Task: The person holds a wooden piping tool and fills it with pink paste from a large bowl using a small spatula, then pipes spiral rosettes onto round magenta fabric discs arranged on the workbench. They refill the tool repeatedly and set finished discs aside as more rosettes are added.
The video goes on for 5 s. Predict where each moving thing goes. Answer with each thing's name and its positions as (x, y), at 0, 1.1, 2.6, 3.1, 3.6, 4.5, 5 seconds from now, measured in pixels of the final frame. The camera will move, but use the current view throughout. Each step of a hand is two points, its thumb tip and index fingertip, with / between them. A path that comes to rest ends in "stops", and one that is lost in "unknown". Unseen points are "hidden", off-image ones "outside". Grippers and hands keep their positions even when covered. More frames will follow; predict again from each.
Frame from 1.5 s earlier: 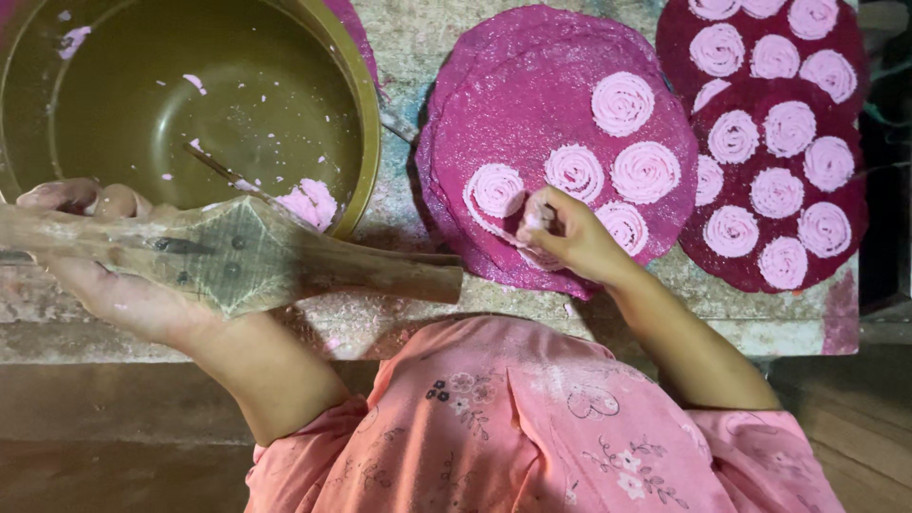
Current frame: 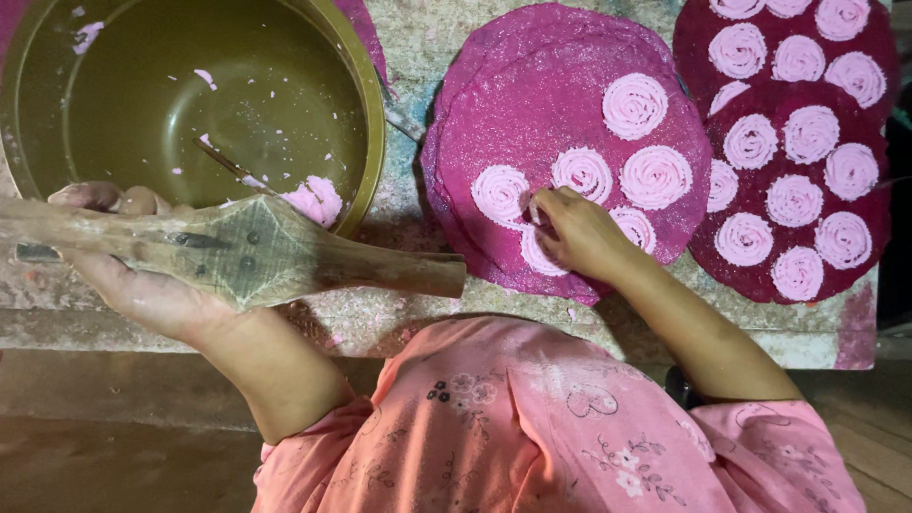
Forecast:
wooden piping press: (245, 254) (217, 291) (200, 188) (744, 272) (729, 283) (569, 201) (551, 179)
stack of magenta fabric discs with pink rosettes: (566, 150) (566, 150) (566, 150) (568, 163) (548, 174) (553, 168) (553, 168)
left hand: (64, 232)/(78, 217) outside/(28, 274) (52, 240)/(52, 204) (472, 122)/(426, 82) (464, 211)/(447, 174) (449, 58)/(474, 80) (422, 35)/(449, 61)
right hand: (537, 234)/(537, 207) (543, 188)/(552, 167) (292, 300)/(283, 226) (617, 384)/(614, 303) (631, 370)/(667, 286) (627, 247)/(608, 300) (604, 230)/(607, 281)

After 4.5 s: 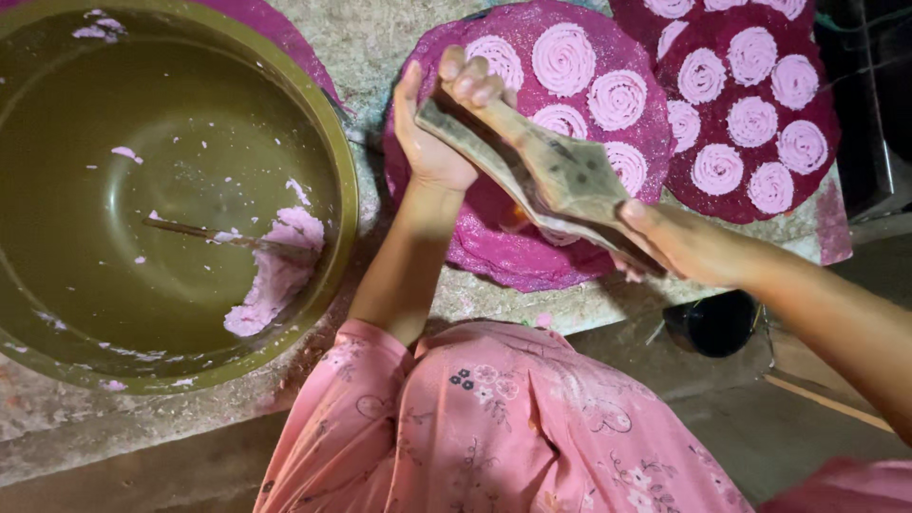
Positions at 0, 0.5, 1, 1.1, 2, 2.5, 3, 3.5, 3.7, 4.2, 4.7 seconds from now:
wooden piping press: (563, 178) (543, 162) (531, 160) (535, 175) (560, 134) (576, 181) (578, 130) (559, 111) (520, 108) (514, 107) (592, 115)
left hand: (410, 64)/(443, 81) (379, 48)/(414, 69) (354, 43)/(399, 60) (367, 60)/(409, 77) (392, 17)/(433, 35) (417, 66)/(452, 89) (443, 27)/(509, 19) outside/(447, 8) outside (453, 150)/(440, 105) (463, 217)/(460, 189)
right hand: (626, 208)/(617, 262) (605, 198)/(614, 245) (597, 197)/(608, 244) (611, 204)/(622, 259) (612, 168)/(622, 217) (641, 205)/(643, 257) (631, 173)/(633, 211) (607, 145)/(601, 178) (572, 145)/(570, 167) (567, 142)/(569, 178) (640, 188)/(582, 197)

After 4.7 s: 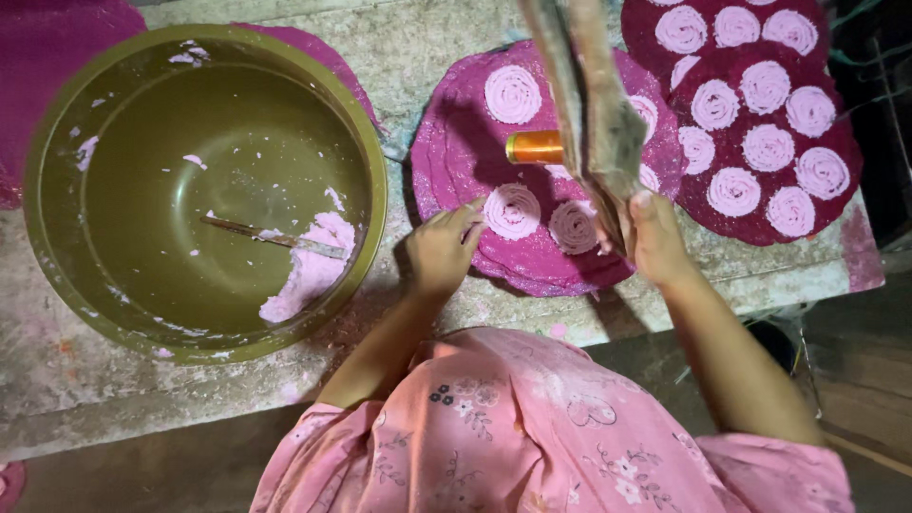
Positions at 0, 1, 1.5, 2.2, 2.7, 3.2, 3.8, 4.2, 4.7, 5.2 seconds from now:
wooden piping press: (601, 131) (702, 208) (347, 438) (276, 283) (152, 239) (92, 258) (92, 289) (82, 280) (89, 260) (160, 271)
small spatula: (274, 237) (274, 237) (274, 237) (274, 237) (280, 235) (287, 233) (334, 210) (343, 267) (319, 315) (246, 262)
left hand: (482, 225)/(480, 199) (487, 260)/(495, 237) (347, 429)/(374, 388) (214, 303)/(239, 296) (181, 269)/(168, 247) (134, 256)/(103, 237) (123, 273)/(64, 232) (120, 264)/(42, 232) (135, 255)/(69, 229) (186, 284)/(169, 234)
right hand: (645, 195)/(594, 208) (690, 299)/(644, 287) (432, 442)/(416, 360) (342, 274)/(308, 254) (191, 278)/(149, 219) (299, 287)/(272, 268) (338, 224)/(343, 221) (349, 286)/(361, 281) (337, 327)/(336, 306) (230, 299)/(223, 281)

